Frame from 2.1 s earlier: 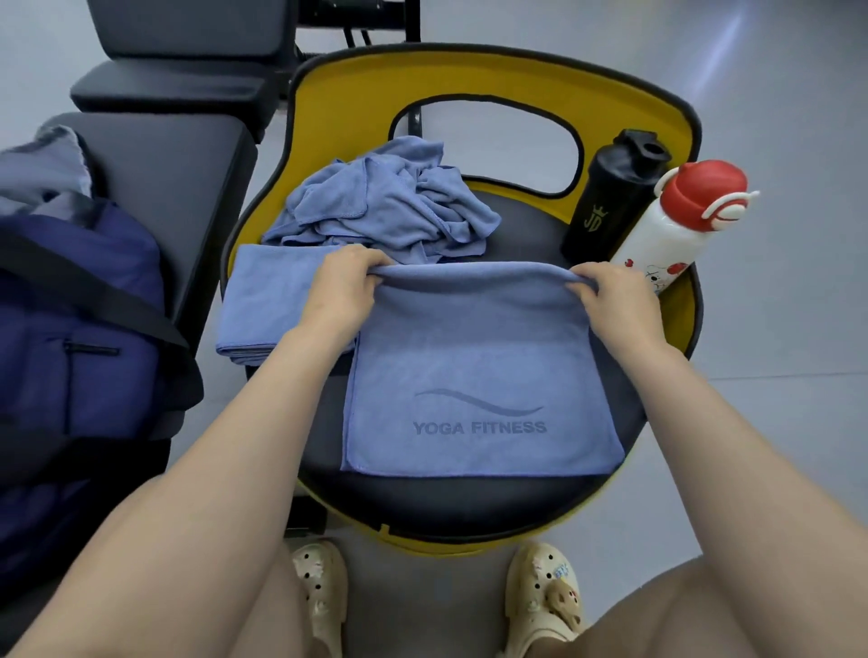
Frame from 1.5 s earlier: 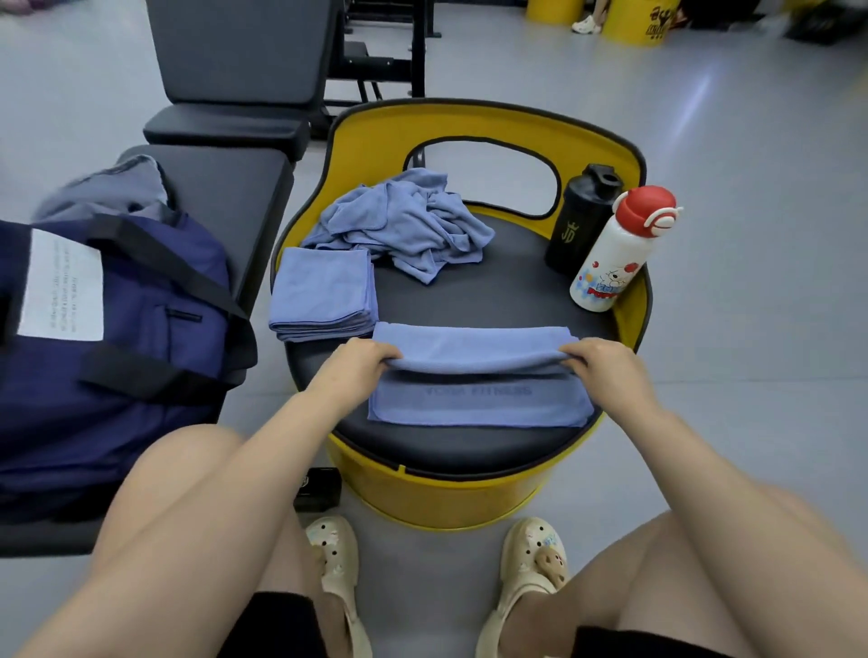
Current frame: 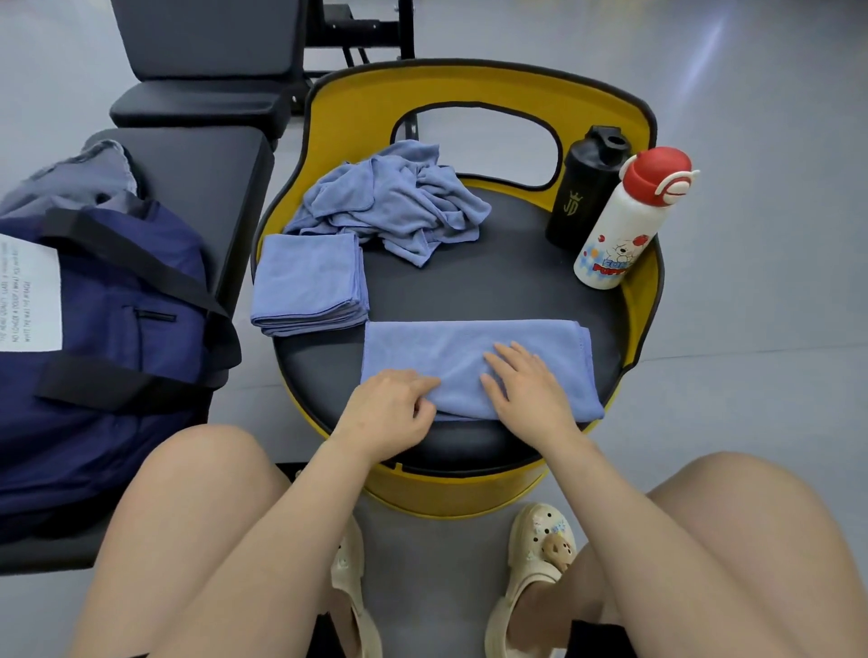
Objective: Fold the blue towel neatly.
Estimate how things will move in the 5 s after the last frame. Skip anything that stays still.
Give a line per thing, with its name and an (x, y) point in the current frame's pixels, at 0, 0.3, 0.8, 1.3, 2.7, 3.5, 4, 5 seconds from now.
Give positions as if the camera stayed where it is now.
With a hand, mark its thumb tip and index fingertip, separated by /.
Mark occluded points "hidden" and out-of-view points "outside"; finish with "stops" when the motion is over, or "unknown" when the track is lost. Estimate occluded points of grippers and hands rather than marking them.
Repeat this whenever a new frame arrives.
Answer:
blue microfiber towel: (477, 366) (476, 366) (475, 366) (477, 365) (433, 362) (478, 355) (496, 366) (479, 362)
left hand: (427, 387)/(439, 372) (459, 369)/(459, 333) (411, 361)/(398, 330) (441, 359)/(431, 323) (373, 311)/(362, 336) (444, 396)/(453, 340) (454, 404)/(484, 353) (459, 367)/(463, 325)
right hand: (487, 370)/(486, 350) (464, 357)/(463, 330) (516, 358)/(527, 325) (531, 345)/(549, 319) (434, 348)/(446, 330) (503, 340)/(502, 351) (537, 361)/(535, 374) (513, 341)/(515, 308)

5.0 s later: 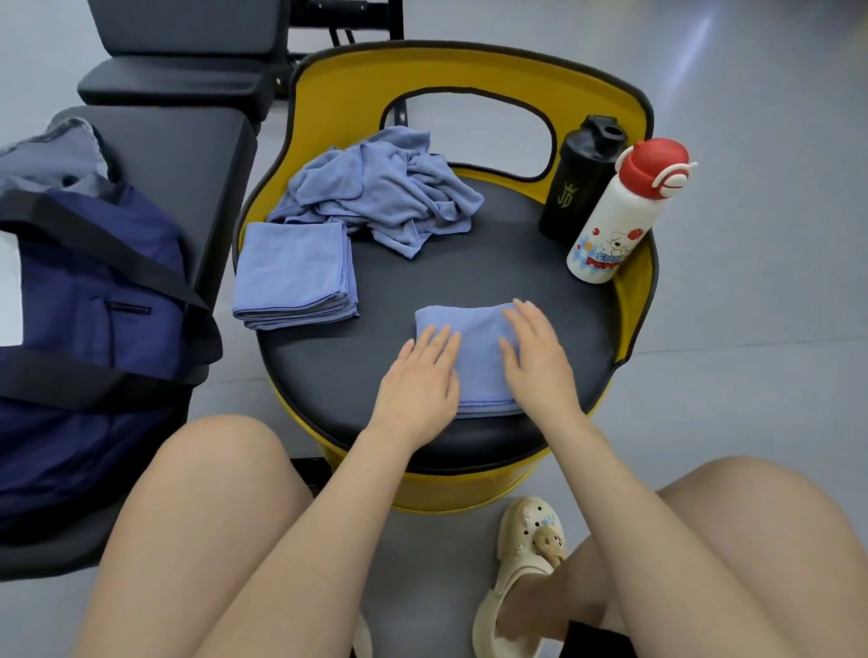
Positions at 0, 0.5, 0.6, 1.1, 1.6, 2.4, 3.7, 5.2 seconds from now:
blue microfiber towel: (475, 358) (457, 345) (447, 333) (402, 277) (390, 247) (375, 230) (375, 230) hidden
blue microfiber towel: hidden hidden hidden hidden hidden (359, 165) outside hidden
left hand: (452, 362)/(456, 319) (446, 348)/(437, 309) (437, 339)/(429, 300) (399, 290)/(391, 255) (390, 265)/(382, 236) (346, 160)/(345, 159) unknown
right hand: (507, 335)/(509, 302) (476, 346)/(485, 312) (466, 337)/(476, 304) (422, 290)/(432, 263) (407, 266)/(418, 242) (364, 176)/(360, 154) unknown

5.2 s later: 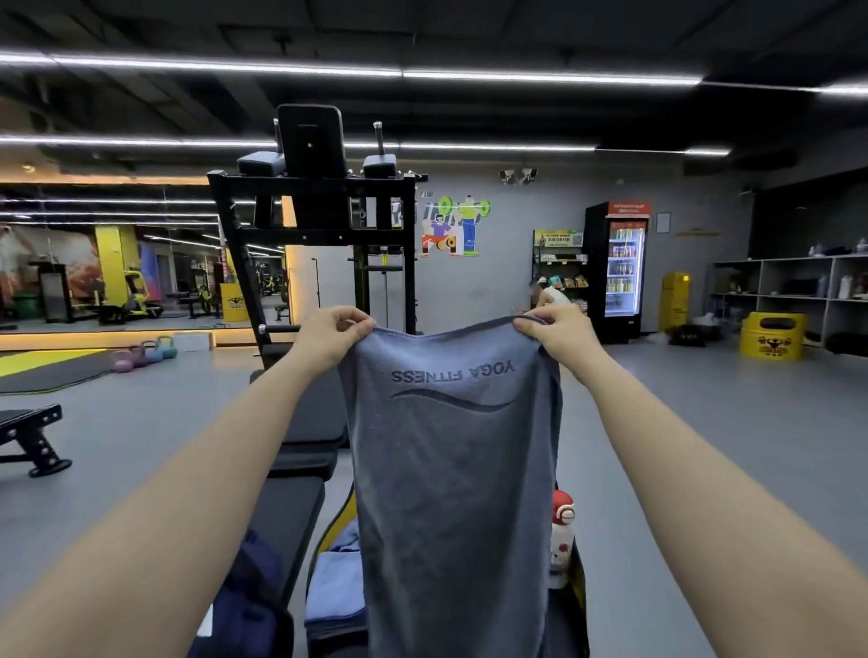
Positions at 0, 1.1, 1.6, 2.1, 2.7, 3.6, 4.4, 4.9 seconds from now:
blue microfiber towel: (454, 495) (431, 517) (425, 557) (426, 611) (432, 620) (432, 631) (430, 622) (433, 630)
left hand: (375, 320)/(376, 323) (366, 401)/(377, 401) (364, 445)/(375, 446) (373, 540)/(383, 540) outside outside/(362, 653) (356, 652)/(355, 649) outside
right hand: (514, 318)/(513, 322) (472, 400)/(471, 402) (466, 443)/(464, 446) (493, 530)/(489, 529) (508, 643)/(502, 646) (499, 631)/(506, 655) (508, 624)/(516, 619) outside

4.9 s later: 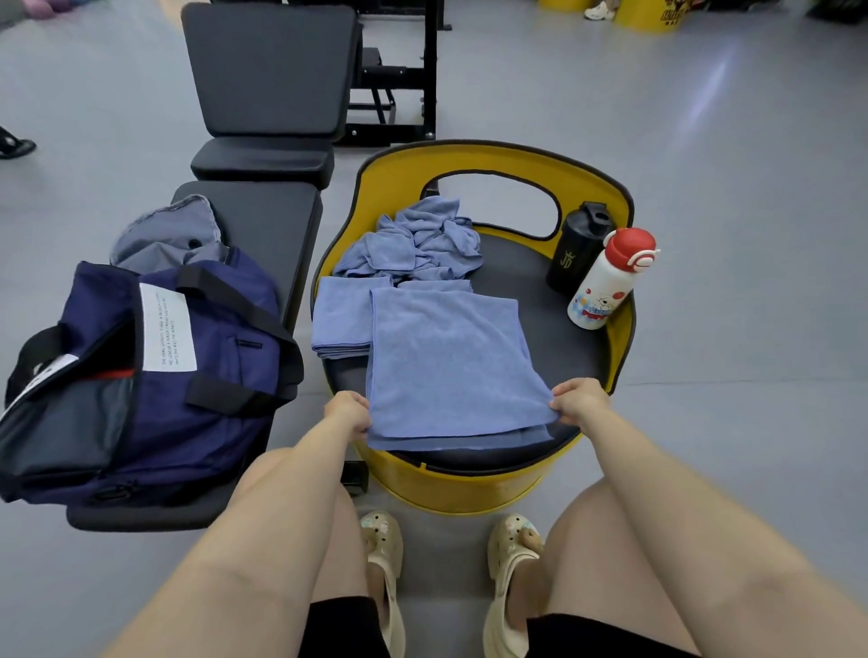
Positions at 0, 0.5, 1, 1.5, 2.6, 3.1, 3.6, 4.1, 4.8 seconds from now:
left hand: (357, 427)/(370, 416) (356, 435)/(362, 425) (365, 391)/(362, 373) (476, 373)/(478, 343) (454, 347)/(447, 318) (389, 306)/(372, 294) (370, 289)/(369, 295) (419, 310)/(420, 302) (384, 295)/(369, 288)
right hand: (554, 406)/(551, 398) (555, 431)/(553, 421) (537, 392)/(544, 386) (526, 339)/(525, 341) (494, 341)/(498, 319) (468, 321)/(471, 302) (445, 313)/(443, 297) (434, 320)/(436, 308) (512, 304)/(520, 290)

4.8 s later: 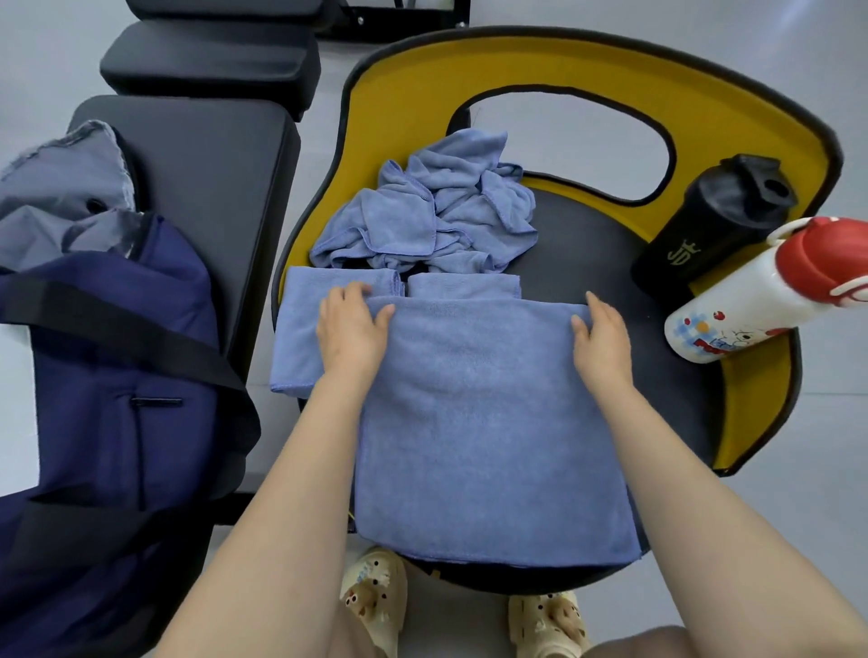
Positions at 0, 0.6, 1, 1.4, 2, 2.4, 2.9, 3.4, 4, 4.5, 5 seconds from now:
blue microfiber towel: (488, 427) (492, 420) (494, 446) (498, 494) (497, 506) (494, 499) (493, 486) (491, 483) (508, 474) (504, 475) (495, 478)
left hand: (385, 301)/(363, 285) (381, 294)/(383, 288) (360, 349)/(373, 346) (367, 461)/(380, 458) (361, 538)/(378, 543) (351, 537)/(368, 533) (486, 492)/(476, 443) (456, 472)/(446, 429) (441, 442)/(431, 405) (395, 443)/(382, 463) (422, 429)/(387, 386)
right hand: (581, 316)/(592, 291) (600, 302)/(594, 301) (625, 361)/(624, 358) (631, 472)/(632, 464) (640, 562)/(629, 557) (627, 557)/(628, 572) (506, 494)/(505, 436) (519, 470)/(523, 420) (556, 451)/(568, 404) (506, 470)/(521, 429) (476, 457)/(485, 419)

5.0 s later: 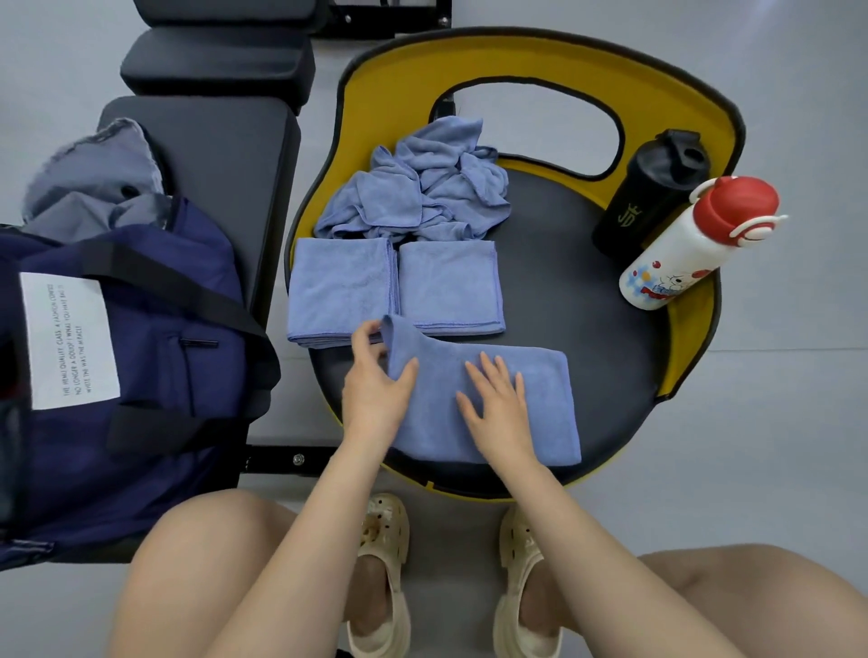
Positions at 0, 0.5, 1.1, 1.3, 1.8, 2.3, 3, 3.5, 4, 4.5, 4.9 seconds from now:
blue microfiber towel: (475, 400) (501, 397) (521, 404) (515, 403) (509, 403) (513, 403) (492, 337) (454, 275) (451, 284) (448, 288) (444, 290)
left hand: (413, 358)/(384, 326) (480, 413)/(476, 362) (521, 406)/(506, 360) (502, 390)/(493, 369) (491, 378)/(483, 340) (489, 387)/(462, 375) (453, 322)/(439, 304) (427, 259)/(427, 237) (415, 283)/(413, 232) (435, 271)/(422, 239) (392, 223)/(391, 208)
right hand: (459, 388)/(467, 360) (487, 386)/(493, 391) (552, 402)/(576, 378) (526, 383)/(525, 360) (521, 385)/(523, 350) (540, 389)/(582, 367) (529, 321)/(540, 310) (487, 253)/(495, 250) (479, 265)/(506, 232) (456, 272)/(472, 239) (429, 227)/(426, 204)

